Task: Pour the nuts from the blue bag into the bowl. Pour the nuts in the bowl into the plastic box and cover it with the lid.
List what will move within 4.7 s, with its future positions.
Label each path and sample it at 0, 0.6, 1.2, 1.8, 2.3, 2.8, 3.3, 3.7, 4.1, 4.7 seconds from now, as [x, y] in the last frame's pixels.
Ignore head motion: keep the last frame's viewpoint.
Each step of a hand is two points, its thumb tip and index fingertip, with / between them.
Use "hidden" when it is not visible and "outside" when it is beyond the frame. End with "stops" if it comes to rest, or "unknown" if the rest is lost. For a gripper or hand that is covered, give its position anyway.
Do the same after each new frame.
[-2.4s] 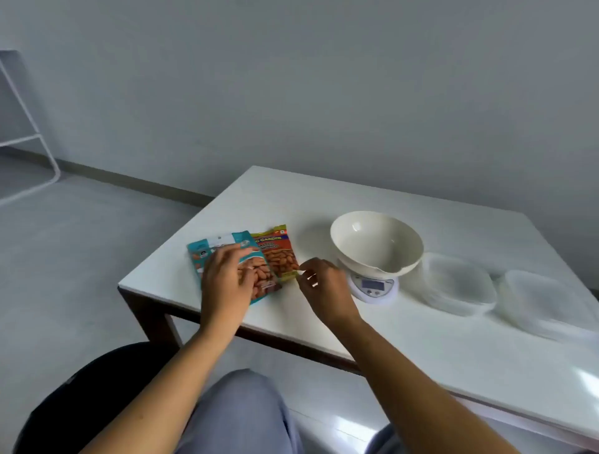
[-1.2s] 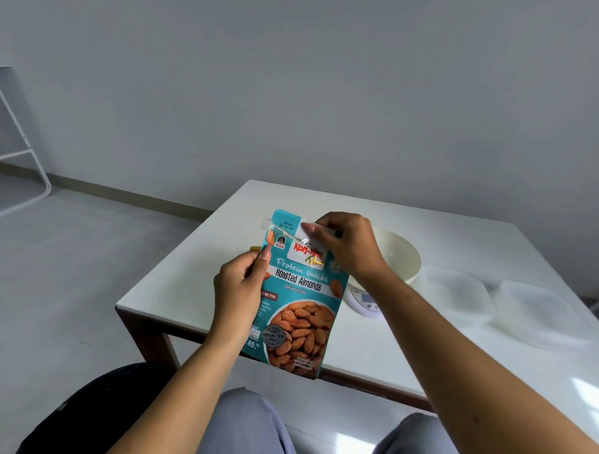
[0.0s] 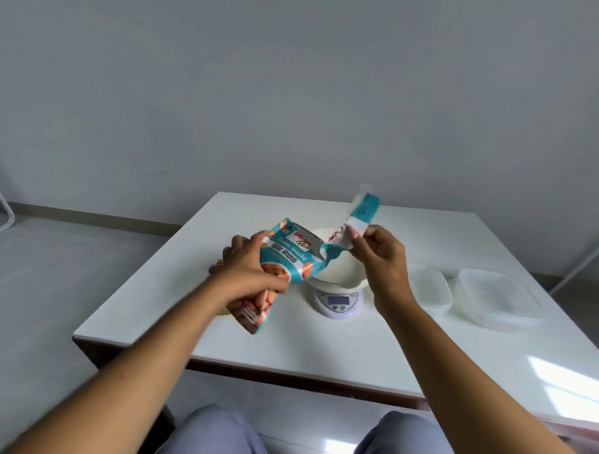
blue almond bag: [279, 267] [304, 229] [325, 215] [309, 225] [307, 253] [295, 288] [198, 307] [188, 309] [185, 306] [195, 313]
portion of almonds: hidden hidden [363, 260] [352, 267] stops
left hand: [288, 289]/[270, 231] [303, 247]/[307, 208] [311, 236]/[334, 208] [312, 250]/[319, 199] [317, 252]/[288, 239] [288, 270]/[287, 269] [172, 305]/[181, 301] [181, 322]/[175, 302] [221, 313]/[223, 291] [326, 338]/[319, 314]
right hand: [353, 229]/[350, 236] [340, 279]/[343, 272] [344, 279]/[343, 264] [358, 262]/[360, 258] [372, 198]/[365, 202] [314, 226]/[317, 217] [226, 294]/[230, 268] [223, 322]/[227, 294] [263, 301]/[263, 281] [404, 316]/[407, 298]

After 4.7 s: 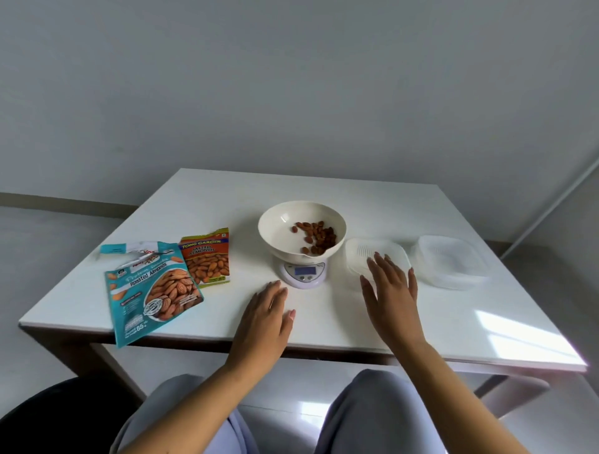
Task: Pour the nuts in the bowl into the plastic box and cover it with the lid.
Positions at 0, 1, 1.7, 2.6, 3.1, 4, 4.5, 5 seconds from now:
white bowl: [301, 230] [301, 230] [301, 230] [306, 219] [333, 236] [308, 231] [302, 231] [302, 232]
clear plastic box: [376, 265] [336, 310] stops
clear plastic lid: [376, 256] [336, 301] [241, 267] [244, 268] [243, 267] [246, 269] [248, 268] [315, 301]
portion of almonds: [316, 237] [316, 237] [316, 237] [322, 223] [330, 285] [338, 315] stops
left hand: [292, 308]/[286, 286] [360, 343]/[342, 271] [253, 262]/[231, 236] [252, 261]/[234, 243] [251, 263]/[237, 246] [255, 263]/[239, 244] [258, 263]/[241, 241] [339, 349]/[312, 262]
right hand: [366, 282]/[369, 265] [369, 291]/[377, 316] [379, 283]/[380, 296] [350, 243]/[343, 241] [368, 251]/[372, 241] [351, 236]/[350, 225] [343, 228]/[341, 235] [384, 284]/[381, 309]

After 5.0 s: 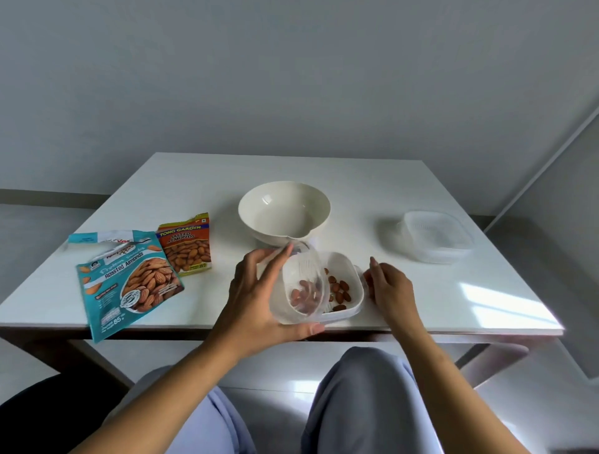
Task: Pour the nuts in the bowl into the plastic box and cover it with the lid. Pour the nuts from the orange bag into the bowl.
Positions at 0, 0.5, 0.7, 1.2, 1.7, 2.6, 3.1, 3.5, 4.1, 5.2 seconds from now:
orange almond bag: [185, 245] [185, 245] [185, 245] [185, 245] [185, 245] [185, 245] [183, 243] [199, 237] [228, 262] [243, 193]
clear plastic box: [327, 288] [326, 293] [329, 293] [352, 267] [364, 240] stops
clear plastic lid: [299, 283] [327, 285] [330, 285] [352, 258] [364, 231] stops
portion of almonds: [326, 293] [326, 293] [326, 293] [346, 270] [361, 243] stops
left hand: [324, 330]/[295, 243] [355, 331]/[334, 246] [358, 330]/[337, 248] [339, 304]/[313, 249] [354, 282]/[333, 239] [195, 265]/[196, 261] [163, 271]/[155, 256] [149, 251]/[158, 253] [199, 233]/[209, 243] [242, 206]/[238, 164]
right hand: [370, 262]/[367, 287] [361, 274]/[368, 298] [363, 273]/[368, 297] [395, 250]/[396, 273] [391, 246]/[399, 238] [260, 277]/[258, 277] [192, 247]/[208, 246] [215, 248]/[221, 250] [251, 204]/[247, 220] [258, 219]/[245, 223]

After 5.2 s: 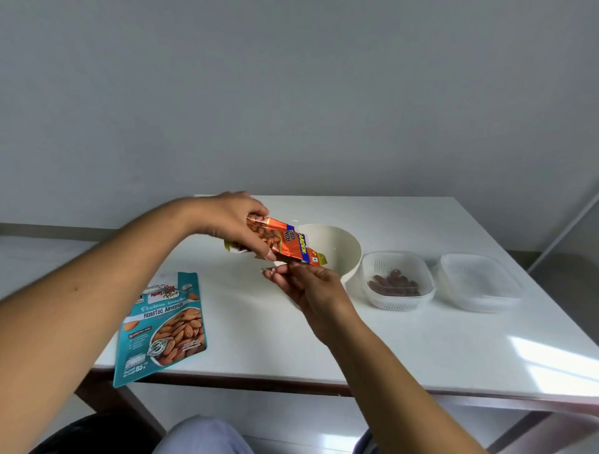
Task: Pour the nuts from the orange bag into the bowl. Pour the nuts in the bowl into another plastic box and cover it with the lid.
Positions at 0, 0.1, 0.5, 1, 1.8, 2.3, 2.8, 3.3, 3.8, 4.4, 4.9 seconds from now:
orange almond bag: [276, 241] [283, 239] [301, 246] [299, 245] [291, 247] [212, 303] [214, 310] stops
clear plastic box: [478, 285] [478, 285] [478, 285] [478, 285] [478, 285] [478, 285] [478, 285] [478, 285] [473, 285] [448, 339] [348, 349]
clear plastic lid: [480, 276] [480, 276] [480, 276] [480, 276] [480, 276] [480, 276] [480, 276] [480, 276] [472, 274] [444, 325] [346, 333]
left hand: [276, 255]/[271, 213] [282, 247]/[279, 203] [303, 248]/[303, 201] [298, 245]/[293, 211] [260, 257]/[256, 249] [205, 327]/[183, 296] [197, 333]/[195, 331] [272, 326]/[270, 309] [408, 355]/[409, 329] [416, 374]/[390, 314] [351, 392]/[324, 313]
right hand: [291, 266]/[278, 271] [287, 266]/[276, 270] [286, 264]/[280, 265] [287, 263]/[279, 265] [326, 237]/[305, 245] [239, 315]/[230, 295] [232, 318]/[229, 297] [302, 285]/[292, 269] [465, 283]/[470, 267] [449, 359]/[444, 342] [401, 333]/[397, 336]

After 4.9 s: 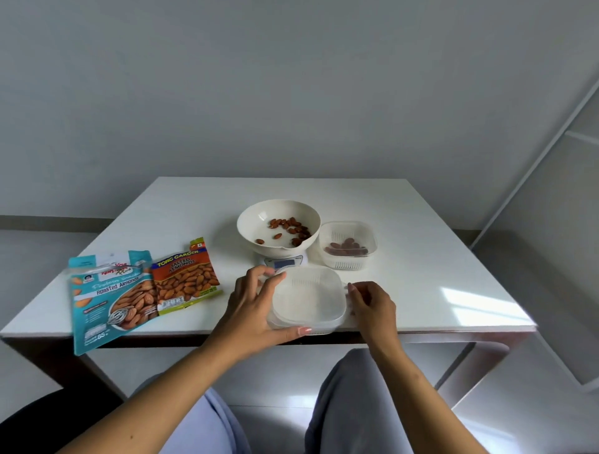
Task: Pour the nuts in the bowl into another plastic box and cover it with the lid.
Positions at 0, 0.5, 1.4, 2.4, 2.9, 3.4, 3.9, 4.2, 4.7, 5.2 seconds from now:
white bowl: [278, 227] [278, 227] [278, 227] [279, 226] [290, 223] [303, 240] [292, 206] [279, 226] stops
clear plastic box: [308, 302] [296, 304] [301, 310] [294, 293] [294, 293] [294, 293] [294, 293] [294, 293] [294, 293] [300, 296]
clear plastic lid: [308, 294] [296, 295] [296, 281] [232, 275] [225, 271] [225, 270] [227, 271] [228, 271] [248, 281] [300, 288]
portion of almonds: [290, 230] [290, 230] [290, 230] [291, 230] [298, 261] [302, 296] [307, 305] stops
left hand: [308, 331]/[286, 272] [320, 329]/[306, 261] [320, 305]/[293, 247] [246, 279]/[230, 246] [236, 270]/[221, 241] [232, 270]/[221, 244] [240, 269]/[222, 246] [238, 270]/[223, 245] [272, 295]/[248, 247] [319, 321]/[307, 256]
right hand: [353, 286]/[349, 289] [328, 281]/[329, 299] [331, 282]/[333, 299] [315, 231]/[317, 241] [333, 244]/[332, 241] [336, 242]/[339, 231] [324, 231]/[334, 208] [314, 230]/[317, 217] [330, 234]/[330, 239] [337, 280]/[336, 300]

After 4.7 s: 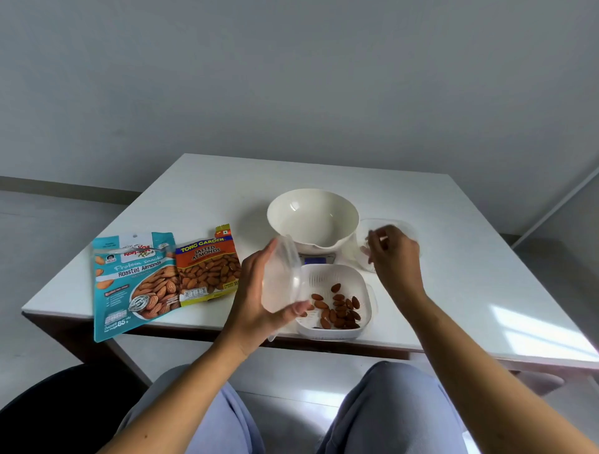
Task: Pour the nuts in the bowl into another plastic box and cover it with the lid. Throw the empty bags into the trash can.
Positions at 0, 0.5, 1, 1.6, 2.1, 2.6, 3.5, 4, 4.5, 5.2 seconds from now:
blue almond bag: [136, 284] [136, 284] [136, 284] [136, 284] [136, 284] [136, 284] [145, 278] [118, 303] outside outside
orange almond bag: [208, 268] [208, 268] [208, 268] [208, 268] [208, 268] [208, 268] [211, 267] [157, 285] outside outside
clear plastic box: [332, 301] [336, 304] [342, 305] [471, 302] [466, 261] [467, 260] [456, 263] [456, 263] hidden hidden
clear plastic lid: [282, 284] [336, 295] [343, 296] [471, 292] [468, 252] [469, 250] [457, 254] hidden hidden hidden
portion of almonds: [336, 310] [336, 310] [336, 310] [467, 304] [463, 262] [464, 261] [460, 263] hidden hidden hidden
left hand: [309, 304]/[281, 243] [356, 335]/[344, 258] [372, 344]/[359, 265] [425, 288]/[408, 245] [426, 284]/[404, 245] [419, 282]/[400, 243] [137, 274]/[100, 269] [97, 314]/[77, 310] outside outside
right hand: [372, 235]/[370, 240] [375, 287]/[373, 310] [378, 288]/[373, 308] [512, 287]/[513, 311] [504, 250]/[500, 266] [528, 254]/[517, 266] [224, 271]/[243, 251] [156, 304]/[175, 266] outside/[63, 414] [64, 438]/[79, 420]

